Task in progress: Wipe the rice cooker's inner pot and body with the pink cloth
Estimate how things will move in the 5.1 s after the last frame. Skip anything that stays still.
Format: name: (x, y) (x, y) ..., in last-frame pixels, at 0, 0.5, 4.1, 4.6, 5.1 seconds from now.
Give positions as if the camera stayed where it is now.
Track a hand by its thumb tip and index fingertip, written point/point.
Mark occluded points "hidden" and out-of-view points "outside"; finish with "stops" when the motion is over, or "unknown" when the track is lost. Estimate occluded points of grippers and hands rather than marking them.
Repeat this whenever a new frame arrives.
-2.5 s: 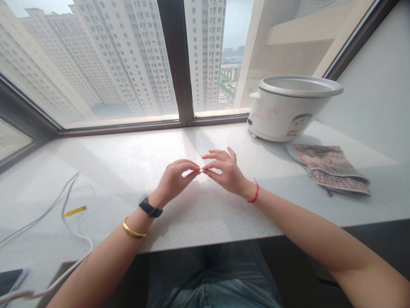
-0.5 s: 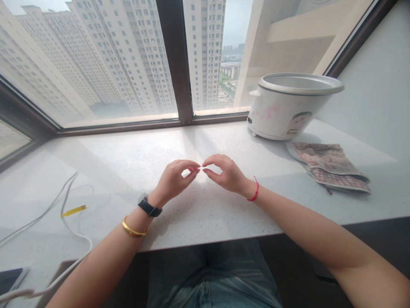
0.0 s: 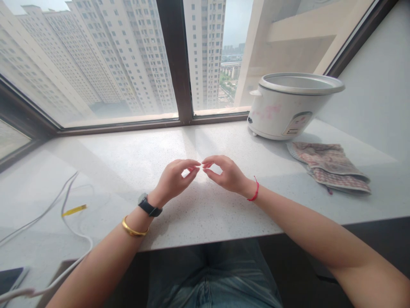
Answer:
white rice cooker body: (286, 115) (286, 115) (133, 129) stops
grey metal inner pot: (300, 84) (300, 84) (120, 100) stops
pink checkered cloth: (331, 167) (331, 167) (331, 167) (331, 167) (263, 171)
left hand: (198, 169)/(200, 166) (196, 169)/(200, 159) (115, 145)/(112, 144) (106, 139)/(93, 137) (184, 151)/(183, 145)
right hand: (205, 170)/(202, 165) (205, 170)/(202, 163) (164, 99)/(173, 98) unknown

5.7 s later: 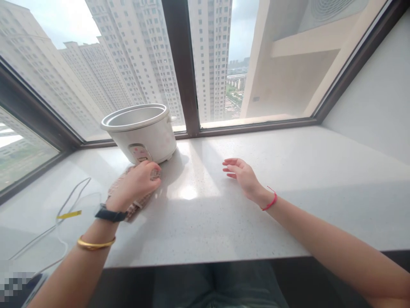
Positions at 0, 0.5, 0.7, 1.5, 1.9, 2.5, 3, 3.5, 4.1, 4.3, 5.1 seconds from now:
white rice cooker body: (143, 143) (142, 142) (147, 140) (128, 145) (120, 145) stops
grey metal inner pot: (135, 118) (135, 116) (132, 115) (109, 118) stops
pink checkered cloth: (133, 193) (144, 186) (144, 186) (144, 186) (128, 192) (108, 191) stops
left hand: (160, 177)/(164, 170) (176, 139)/(180, 129) (170, 132)/(162, 116) (145, 134)/(126, 124) (161, 162)/(153, 159) (169, 165)/(167, 166) (189, 177)/(197, 171) (187, 182)/(197, 176) stops
right hand: (226, 165)/(224, 161) (222, 175)/(218, 175) (220, 178)/(215, 177) (219, 179)/(215, 179) (220, 179)/(215, 178) (217, 178)/(214, 178) (234, 179)/(232, 184) (238, 182)/(236, 187) stops

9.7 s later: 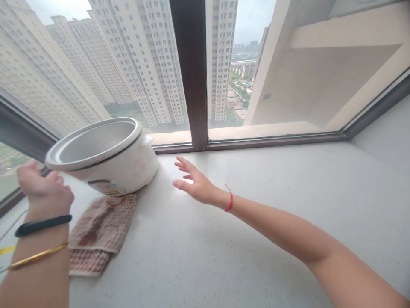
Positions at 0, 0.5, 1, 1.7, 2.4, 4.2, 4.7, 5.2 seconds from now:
white rice cooker body: (115, 169) (113, 174) (184, 177) (225, 169) (227, 141) stops
grey metal inner pot: (95, 144) (96, 145) (181, 138) (228, 135) (229, 135) (238, 86) (151, 224) hidden
pink checkered cloth: (101, 233) (101, 233) (101, 233) (101, 233) (131, 231) (294, 274) (266, 251) (268, 231)
right hand: (172, 183)/(175, 157) (130, 140)/(161, 132) (225, 135)/(240, 125) (266, 132)/(279, 125) (271, 247)/(260, 223) (311, 92)/(290, 84) (251, 255)/(246, 216) (293, 243)/(272, 222)

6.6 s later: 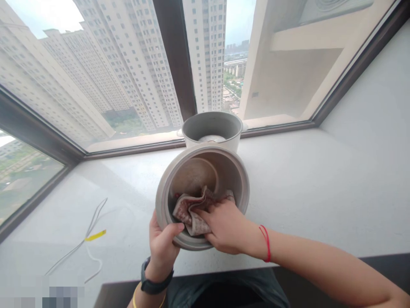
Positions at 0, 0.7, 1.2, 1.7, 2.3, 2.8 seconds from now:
grey metal inner pot: (202, 193) (213, 192) (213, 201) (222, 201) (215, 205) (224, 194)
pink checkered cloth: (195, 211) (198, 210) (200, 177) (204, 213) (202, 213) (213, 209)
left hand: (181, 220)/(174, 204) (192, 218)/(184, 197) (191, 222)/(183, 203) (198, 209)/(193, 191) (178, 193)/(187, 183) (197, 225)/(188, 215)
right hand: (201, 229)/(194, 213) (204, 224)/(192, 206) (202, 185)/(194, 177) (210, 224)/(200, 223) (213, 252)/(205, 221) (228, 237)/(216, 219)

